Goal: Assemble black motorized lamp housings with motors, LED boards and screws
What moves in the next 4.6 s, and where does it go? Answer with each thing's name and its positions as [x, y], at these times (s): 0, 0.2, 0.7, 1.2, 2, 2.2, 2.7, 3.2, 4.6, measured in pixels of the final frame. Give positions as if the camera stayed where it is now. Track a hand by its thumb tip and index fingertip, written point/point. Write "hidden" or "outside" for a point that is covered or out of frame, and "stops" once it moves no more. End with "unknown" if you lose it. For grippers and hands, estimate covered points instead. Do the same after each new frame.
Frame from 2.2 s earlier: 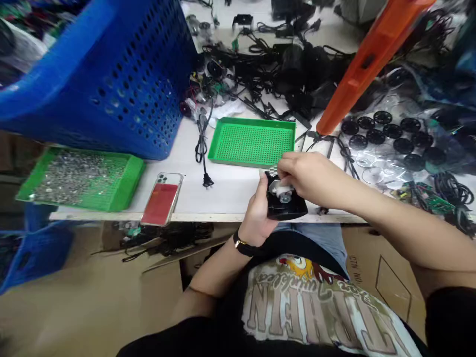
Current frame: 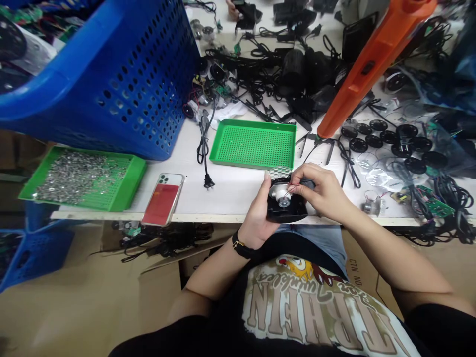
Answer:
black lamp housing half: [286, 204] [284, 204] [284, 204] [284, 204] [284, 204] [285, 204] [285, 204] [285, 205] [251, 195]
silver motor and LED module: [282, 195] [289, 184] [282, 192] [281, 192] [281, 193] [280, 192] [280, 193] [282, 194] [253, 199]
black power cord with small circuit board: [347, 163] [347, 163] [347, 163] [347, 163] [347, 163] [347, 163] [347, 163] [347, 163] [304, 157]
left hand: [269, 172]/[291, 174] [266, 172]/[292, 175] [265, 173]/[291, 175] [264, 173]/[289, 171] [266, 173]/[289, 170] [266, 172]/[288, 168] [266, 172]/[288, 167] [279, 174]/[287, 175] [243, 193]/[250, 151]
right hand: [288, 187]/[294, 188] [295, 177]/[301, 180] [289, 183]/[295, 185] [289, 183]/[294, 185] [288, 183]/[294, 186] [288, 183]/[293, 186] [288, 182]/[293, 185] [288, 185]/[294, 186] [308, 157]/[300, 147]

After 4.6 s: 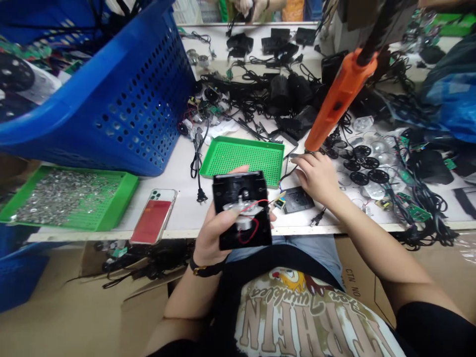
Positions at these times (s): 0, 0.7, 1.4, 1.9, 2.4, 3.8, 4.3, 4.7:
black lamp housing half: [242, 209] [232, 226] [248, 202] [248, 199] [247, 200] [267, 204] [272, 204] [271, 203]
silver motor and LED module: [244, 213] [231, 239] [249, 202] [248, 199] [247, 201] [268, 205] [275, 206] [276, 207]
black power cord with small circuit board: [293, 171] [315, 171] [348, 157] [327, 257] [297, 227] [302, 224] [295, 210] [299, 211]
left hand: [234, 209]/[241, 168] [212, 241]/[239, 180] [239, 197]/[247, 175] [237, 188]/[253, 177] [257, 201]/[238, 175] [286, 215]/[259, 183] [294, 215]/[254, 184] [296, 214]/[248, 186]
right hand: [297, 170]/[290, 161] [325, 168]/[316, 159] [354, 172]/[357, 168] [377, 277]/[355, 257] [294, 224]/[285, 223] [308, 232]/[306, 225] [307, 225]/[290, 208] [303, 216]/[297, 218]

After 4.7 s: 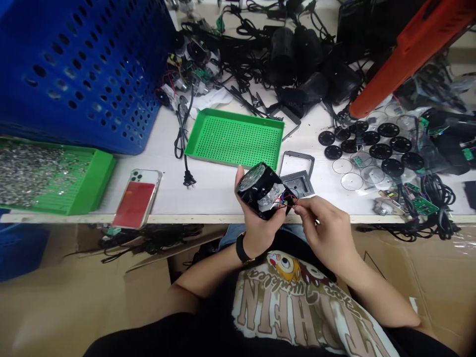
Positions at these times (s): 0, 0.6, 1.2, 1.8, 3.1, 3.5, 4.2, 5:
black lamp housing half: [265, 191] [261, 193] [268, 189] [262, 186] [275, 185] [280, 188] [257, 194] [264, 192]
silver motor and LED module: [270, 196] [267, 197] [269, 190] [262, 186] [275, 185] [280, 192] hidden hidden
black power cord with small circuit board: [295, 201] [291, 200] [294, 203] [310, 214] [324, 221] [323, 228] hidden hidden
black housing cover with bracket: hidden hidden hidden hidden outside [348, 181] [284, 187] [287, 187]
left hand: [292, 206]/[239, 171] [287, 202]/[237, 174] [289, 201]/[274, 177] [279, 195]/[267, 173] [292, 195]/[278, 170] [301, 203]/[271, 164] [238, 190]/[255, 163] [282, 208]/[257, 165]
right hand: [299, 208]/[292, 209] [293, 204]/[287, 207] [293, 218]/[286, 207] unknown

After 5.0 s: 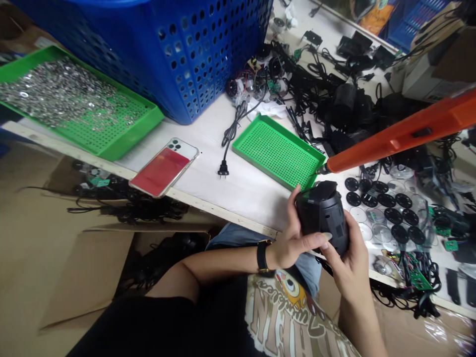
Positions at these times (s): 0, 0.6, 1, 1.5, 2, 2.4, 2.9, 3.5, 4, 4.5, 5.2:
black lamp housing half: [305, 213] [309, 216] [307, 216] [296, 205] [297, 201] [303, 207] [300, 208] [300, 210] [291, 206] [291, 207] [294, 225]
black housing cover with bracket: [326, 217] [331, 220] [327, 217] [318, 203] [321, 202] [324, 205] [323, 207] [319, 210] [292, 201] [292, 202] [297, 220]
left hand: [326, 236]/[300, 185] [331, 240]/[304, 189] [340, 254]/[303, 188] [294, 191]/[313, 192] [303, 198]/[307, 185] [309, 199]/[312, 181] [305, 196]/[307, 179] [322, 234]/[299, 180] [293, 199]/[296, 196] [293, 195]/[295, 192] [308, 237]/[302, 209]
right hand: [319, 237]/[337, 208] [326, 243]/[337, 212] [323, 241]/[336, 210] [302, 233]/[335, 193] [309, 229]/[336, 196] [316, 232]/[344, 200] [313, 234]/[345, 203] [309, 240]/[337, 207] [297, 241]/[316, 211] [312, 230]/[311, 230] [309, 243]/[302, 223]

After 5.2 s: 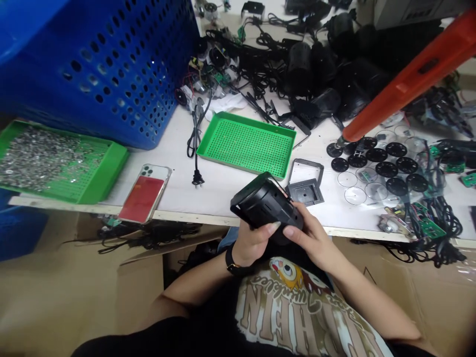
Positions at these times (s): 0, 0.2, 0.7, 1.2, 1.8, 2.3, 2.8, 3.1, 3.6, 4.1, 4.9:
black lamp housing half: [266, 213] [269, 216] [279, 232] [266, 218] [260, 208] [265, 206] [268, 207] [271, 204] [275, 204] [279, 205] [285, 219]
black power cord with small circuit board: hidden hidden hidden hidden [285, 241] [287, 243] [289, 246] [291, 245] [292, 246] [292, 248] hidden
black housing cover with bracket: [269, 207] [270, 211] [280, 229] [266, 215] [261, 205] [266, 203] [269, 204] [272, 201] [276, 201] [280, 202] [285, 216]
orange electric screwdriver: [416, 74] [416, 74] [416, 74] [382, 85] [354, 215] [349, 230] [344, 255] [355, 254] [316, 261] [317, 259] [348, 215]
left hand: [277, 222]/[273, 195] [278, 225]/[275, 203] [286, 241]/[281, 208] [261, 213]/[274, 198] [261, 205]/[258, 191] [270, 202]/[264, 189] [274, 202]/[268, 190] [278, 199]/[270, 187] [285, 200]/[272, 188] [289, 204]/[275, 191] [299, 217]/[284, 201]
right hand: [283, 227]/[280, 208] [285, 230]/[286, 218] [279, 207]/[269, 199] [328, 117]/[343, 92] [331, 189]/[331, 175] [327, 207]/[330, 201] [314, 221]/[321, 210] [370, 239]/[368, 203] [320, 244]/[328, 223] [312, 235]/[317, 207] [315, 197]/[321, 191]

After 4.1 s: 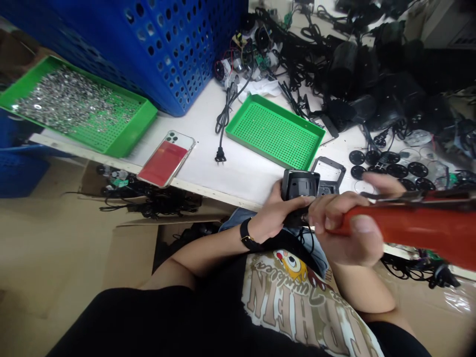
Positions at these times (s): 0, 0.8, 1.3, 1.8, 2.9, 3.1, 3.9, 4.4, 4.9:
black lamp housing half: [300, 196] [306, 210] [310, 217] [308, 222] [300, 212] [288, 204] [270, 209] [305, 210] [302, 214]
black housing cover with bracket: [301, 193] [307, 207] [311, 214] [309, 219] [302, 210] [290, 201] [278, 207] [312, 211] [312, 217]
orange electric screwdriver: [413, 226] [438, 196] [474, 214] hidden outside outside outside [470, 107] [470, 107]
left hand: [314, 196]/[296, 183] [323, 210]/[307, 193] [327, 218]/[315, 198] [325, 222]/[314, 205] [314, 215]/[296, 189] [294, 206]/[290, 186] [258, 190]/[303, 187] [300, 243]/[300, 187] [303, 246]/[299, 186]
right hand: [364, 219]/[383, 192] [375, 184]/[375, 182] [367, 201]/[376, 181] unknown

